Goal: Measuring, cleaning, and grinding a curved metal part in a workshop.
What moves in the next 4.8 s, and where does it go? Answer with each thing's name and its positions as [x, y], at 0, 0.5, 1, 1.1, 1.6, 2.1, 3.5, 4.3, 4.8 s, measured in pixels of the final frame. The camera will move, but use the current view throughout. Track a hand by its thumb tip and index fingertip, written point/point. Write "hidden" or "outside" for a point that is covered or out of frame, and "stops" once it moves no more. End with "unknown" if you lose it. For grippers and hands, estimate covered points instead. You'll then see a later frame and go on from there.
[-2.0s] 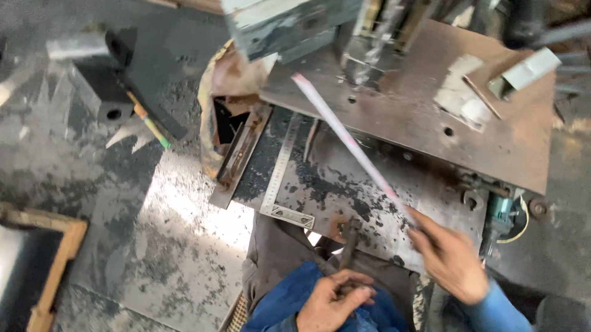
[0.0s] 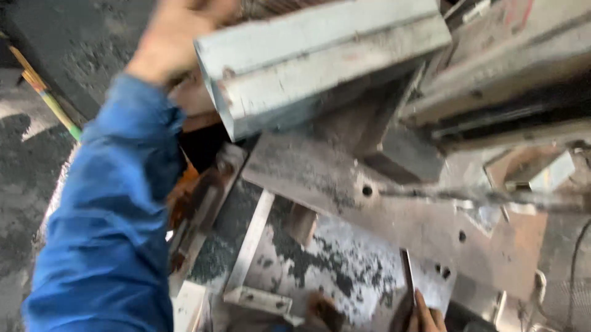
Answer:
white measuring tape strip: [408, 281] [391, 280] [238, 202] [244, 197] [251, 252] [219, 244] [233, 264] stops
orange-handled paintbrush: hidden [119, 306] outside outside [242, 331] outside [360, 213] [328, 228] [341, 252]
left hand: [232, 13]/outside outside outside outside outside outside outside/[373, 314] [366, 330]/[370, 310] [367, 325]/[366, 312]
right hand: [417, 312]/[419, 295] outside [254, 223]/[246, 214] [252, 212]/[245, 203] outside outside [354, 211]/[356, 206] [330, 231]/[325, 222] [340, 260]/[339, 251]

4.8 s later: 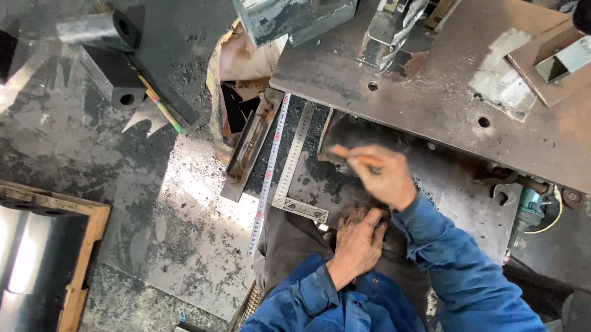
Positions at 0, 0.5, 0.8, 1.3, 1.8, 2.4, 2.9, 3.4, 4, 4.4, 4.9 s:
orange-handled paintbrush: [351, 155] [389, 143] [363, 176] [373, 183] [373, 160] [465, 213] [387, 195] [398, 223] [396, 162] [358, 131] [334, 167]
right hand: [350, 162]/[349, 154] [381, 153]/[380, 147] [368, 182]/[370, 171] [383, 180]/[385, 173] [360, 166]/[362, 159] [452, 207]/[458, 210] [393, 203]/[395, 197] [417, 231]/[419, 226] [388, 167]/[392, 163] [359, 137]/[360, 128] [341, 169]/[336, 162]

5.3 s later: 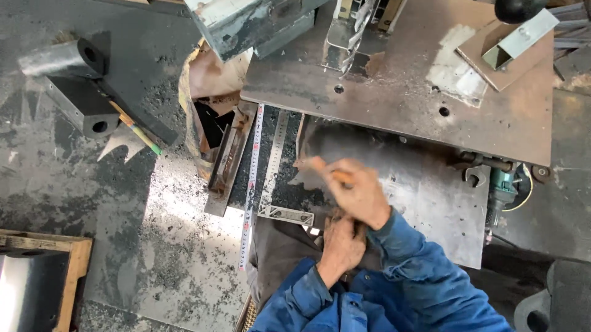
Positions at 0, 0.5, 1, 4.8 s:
orange-handled paintbrush: [328, 171] [395, 192] [395, 157] [253, 157]
long black curved block: [572, 297] [572, 297] [572, 297] outside
left hand: [365, 223]/[364, 217] [372, 223]/[371, 216] [371, 223]/[369, 218] [431, 265]/[416, 267]
right hand: [326, 179]/[328, 174] [390, 196]/[390, 189] [408, 165]/[408, 155] outside

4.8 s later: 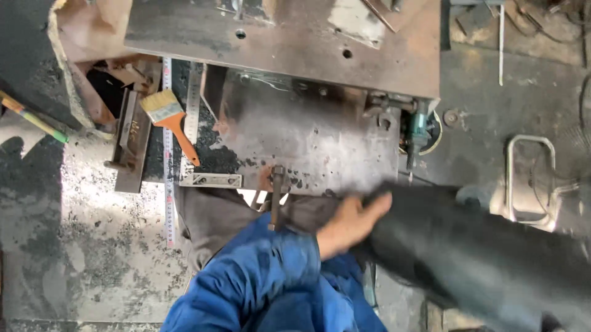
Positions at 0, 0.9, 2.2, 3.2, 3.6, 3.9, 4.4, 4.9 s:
white measuring tape strip: [169, 152] [169, 152] [440, 114] [411, 106] [399, 108] [398, 108] [404, 109] [475, 108]
long black curved block: [480, 260] [363, 172] [373, 156] stops
left hand: [386, 197]/[373, 205] [219, 182]/[209, 171] [257, 177]/[259, 170] [293, 133]/[293, 129] [291, 133]/[289, 130] [292, 131]/[290, 131] [285, 139]/[287, 130] [284, 142]/[284, 135]
right hand: [543, 315]/[553, 299] [400, 223]/[404, 212] [429, 148]/[432, 137] [439, 130]/[435, 134] [439, 133]/[435, 138] [443, 131]/[438, 136] [442, 128]/[437, 128] [432, 131]/[424, 132]

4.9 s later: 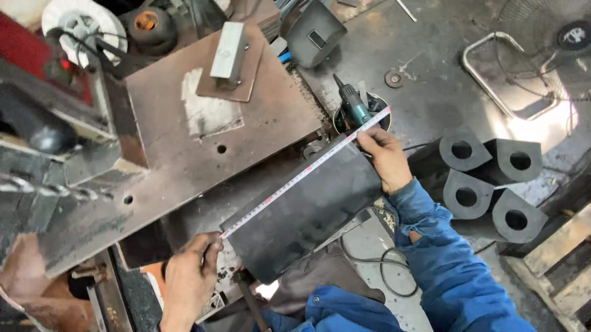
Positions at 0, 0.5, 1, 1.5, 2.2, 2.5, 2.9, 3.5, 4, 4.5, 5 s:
white measuring tape strip: [307, 171] [310, 169] [363, 199] [371, 200] [343, 166] [273, 120] [273, 123] [323, 175] [315, 180] [314, 184] [321, 190]
long black curved block: [303, 207] [302, 211] [297, 188] [325, 218] [317, 214] [315, 210] [291, 188] [307, 187] [314, 182] [312, 180] [295, 195]
left hand: [217, 244]/[216, 236] [217, 244]/[216, 236] [259, 272]/[259, 267] [266, 284]/[267, 280] [258, 260]/[259, 256] [233, 245]/[241, 243] [227, 230]/[233, 226] [217, 217]/[217, 209] [219, 221]/[221, 216] [218, 223]/[219, 217] [209, 231]/[210, 225]
right hand: [362, 134]/[357, 139] [358, 139]/[354, 141] [358, 173]/[361, 157] [395, 190]/[392, 192] [375, 179]/[379, 170] [363, 160]/[365, 164] [345, 156]/[347, 145] [371, 161]/[367, 151] [381, 163]/[383, 164] [381, 166]/[379, 166] [377, 177]/[371, 170]

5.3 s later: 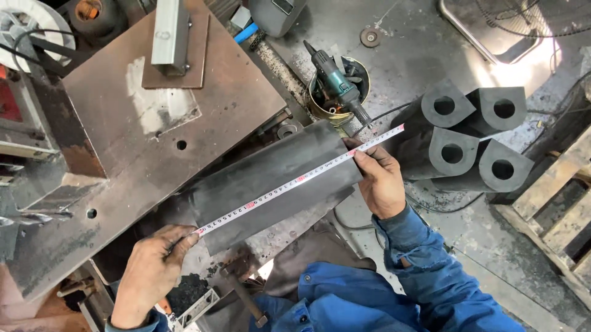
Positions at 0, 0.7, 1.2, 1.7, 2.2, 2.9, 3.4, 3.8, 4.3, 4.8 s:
right hand: [360, 154]/[352, 147] [360, 156]/[350, 146] [357, 157]/[351, 151] [365, 154]/[364, 157] [365, 151]/[356, 149] [367, 155]/[364, 153] [355, 156]/[347, 154] [352, 158]/[343, 150] [347, 161]/[343, 156] [349, 157]/[388, 136]

